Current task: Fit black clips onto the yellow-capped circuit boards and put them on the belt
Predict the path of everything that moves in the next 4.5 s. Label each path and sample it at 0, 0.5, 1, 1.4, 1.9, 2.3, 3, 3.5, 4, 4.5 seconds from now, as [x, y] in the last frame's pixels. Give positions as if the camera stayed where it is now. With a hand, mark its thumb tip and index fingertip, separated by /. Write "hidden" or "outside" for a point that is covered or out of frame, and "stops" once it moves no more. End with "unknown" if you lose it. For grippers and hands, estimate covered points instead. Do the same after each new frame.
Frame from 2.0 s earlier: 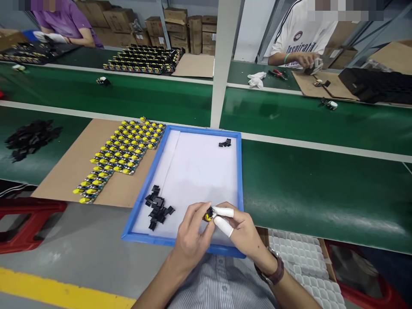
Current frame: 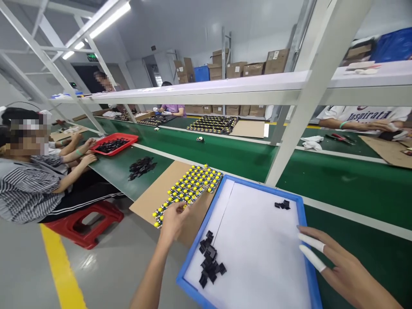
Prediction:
strip of yellow-capped circuit boards: [183, 203] [239, 242] [264, 242] [257, 231] [264, 232] [258, 244] hidden hidden hidden hidden
bunch of yellow-capped circuit boards: [161, 214] [161, 214] [161, 214] [161, 214] [161, 214] [161, 214] [161, 214] [158, 215] [162, 216] [157, 222]
left hand: [189, 207]/[188, 207] [232, 231]/[240, 233] [272, 242]/[266, 250] [269, 225]/[262, 226] [269, 221]/[260, 209] [267, 217]/[264, 218] [235, 213]/[235, 205] [171, 216]/[168, 214] [172, 216]/[168, 210] [164, 218]/[164, 213]
right hand: [311, 254]/[296, 236] [262, 241]/[254, 230] [272, 246]/[259, 230] [271, 236]/[258, 226] [275, 232]/[269, 224] [265, 249]/[255, 240] [253, 256]/[250, 229] [246, 254]/[246, 249] [258, 250]/[253, 238] [257, 255]/[254, 241]

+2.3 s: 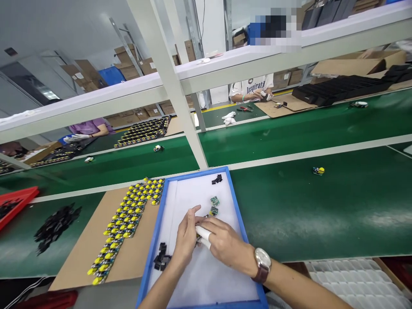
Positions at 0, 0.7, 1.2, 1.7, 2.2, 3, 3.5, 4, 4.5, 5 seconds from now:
bunch of yellow-capped circuit boards: [102, 265] [102, 265] [99, 277] [106, 273] [104, 283] [87, 276] [103, 269] [84, 274] [183, 221] [203, 219]
left hand: [194, 210]/[202, 208] [175, 221]/[177, 212] [118, 265]/[115, 265] [122, 262]/[116, 259] [112, 272]/[110, 266] [100, 259]/[93, 256] [105, 256]/[100, 252] [70, 265]/[80, 255] [175, 209]/[183, 209] [204, 233]/[199, 217]
right hand: [202, 236]/[193, 235] [207, 243]/[199, 222] [201, 246]/[202, 241] [212, 234]/[206, 227] [211, 240]/[207, 229] [212, 238]/[204, 230] [225, 228]/[208, 229] [226, 229]/[211, 230] [215, 235]/[206, 221] [225, 227]/[216, 218]

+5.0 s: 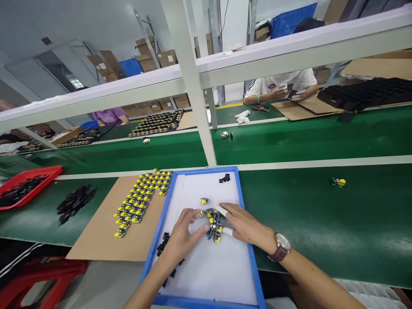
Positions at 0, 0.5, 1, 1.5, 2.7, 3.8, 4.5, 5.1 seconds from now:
bunch of yellow-capped circuit boards: [207, 215] [213, 228] [210, 235] [211, 219] [217, 217] stops
yellow-capped circuit board: hidden hidden hidden hidden [230, 239] [230, 239] [188, 217] [173, 240]
black plastic clip: hidden hidden hidden hidden hidden hidden [183, 255] [198, 251]
left hand: [207, 229]/[203, 212] [208, 228]/[214, 240] [207, 246]/[209, 232] [209, 233]/[204, 206] [181, 236]/[183, 229] [215, 232]/[223, 226] [190, 224]/[188, 208] [168, 246]/[168, 235]
right hand: [228, 226]/[220, 216] [225, 233]/[213, 223] [216, 247]/[208, 233] [220, 233]/[218, 214] [187, 269]/[189, 270] [194, 267]/[191, 272] [192, 269]/[195, 271] [198, 248]/[197, 253]

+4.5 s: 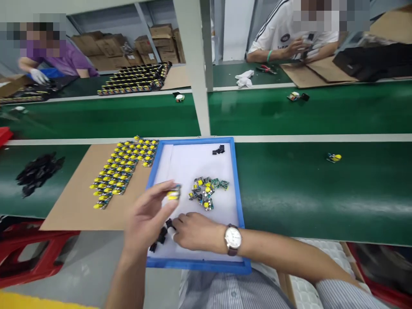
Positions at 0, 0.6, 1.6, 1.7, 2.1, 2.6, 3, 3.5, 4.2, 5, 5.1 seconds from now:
yellow-capped circuit board: [174, 192] [157, 215] [206, 223] [207, 222] [207, 226] [206, 229] [209, 229] [213, 231] [211, 226] [213, 231] [215, 229]
black plastic clip: [170, 226] [186, 224] [223, 222] [222, 221] [215, 225] [211, 228] [212, 230] [215, 232] [214, 225] [213, 230] [215, 227]
left hand: [177, 200]/[173, 183] [152, 223]/[151, 210] [206, 231]/[205, 209] [208, 231]/[208, 212] [199, 228]/[208, 218] [211, 242]/[210, 215] [215, 242]/[211, 218] [218, 244]/[215, 222] [217, 238]/[215, 216] [212, 235]/[215, 222] [214, 233]/[217, 221]
right hand: [180, 238]/[183, 239] [186, 221]/[185, 226] [228, 221]/[224, 219] [228, 222]/[224, 218] [223, 226]/[217, 224] [218, 230]/[213, 228] [221, 236]/[212, 232] [222, 235]/[215, 236] [219, 227]/[213, 225] [220, 239]/[208, 236] [219, 245]/[210, 233]

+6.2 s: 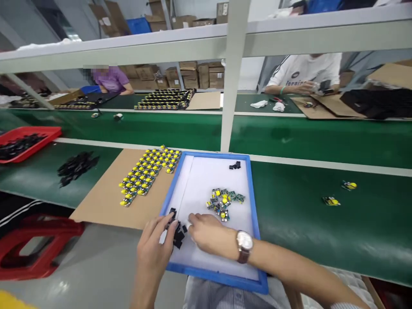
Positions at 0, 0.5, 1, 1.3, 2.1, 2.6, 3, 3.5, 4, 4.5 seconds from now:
yellow-capped circuit board: [238, 197] [238, 197] [242, 207] [239, 235] [227, 234] [227, 231] [231, 236] [232, 236] stops
black plastic clip: [185, 228] [220, 236] [274, 230] [255, 229] [235, 231] [232, 231] [234, 237] [237, 237] stops
left hand: [176, 223]/[175, 214] [212, 200]/[218, 193] [244, 212]/[252, 205] [235, 242]/[238, 220] [227, 246]/[225, 229] [229, 245]/[225, 232] [232, 249]/[230, 233] [233, 249]/[231, 231] [235, 250]/[233, 233] [237, 247]/[236, 229]
right hand: [196, 235]/[193, 239] [226, 237]/[219, 236] [275, 223]/[269, 218] [258, 234]/[255, 230] [241, 236]/[239, 231] [238, 239]/[234, 236] [240, 242]/[235, 238] [243, 242]/[235, 236] [243, 242]/[234, 237] [242, 237]/[234, 234]

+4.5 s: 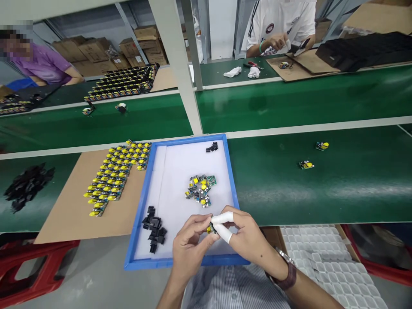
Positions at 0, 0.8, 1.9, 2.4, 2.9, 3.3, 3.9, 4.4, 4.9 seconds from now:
yellow-capped circuit board: [211, 227] [210, 228] [286, 176] hidden hidden hidden hidden hidden hidden
black plastic clip: hidden hidden hidden hidden hidden [161, 232] [182, 230] [226, 206] [220, 211]
yellow-capped circuit board: [205, 201] [205, 201] [205, 201] [205, 201] [205, 201] [205, 201] [203, 200] [201, 200] [184, 224]
right hand: [218, 226]/[209, 226] [216, 235]/[207, 225] [284, 172]/[285, 165] [306, 138]/[312, 137] [196, 227]/[197, 226] [174, 235]/[172, 238] [189, 227]/[179, 231] [231, 207]/[226, 203] [237, 213]/[228, 218]

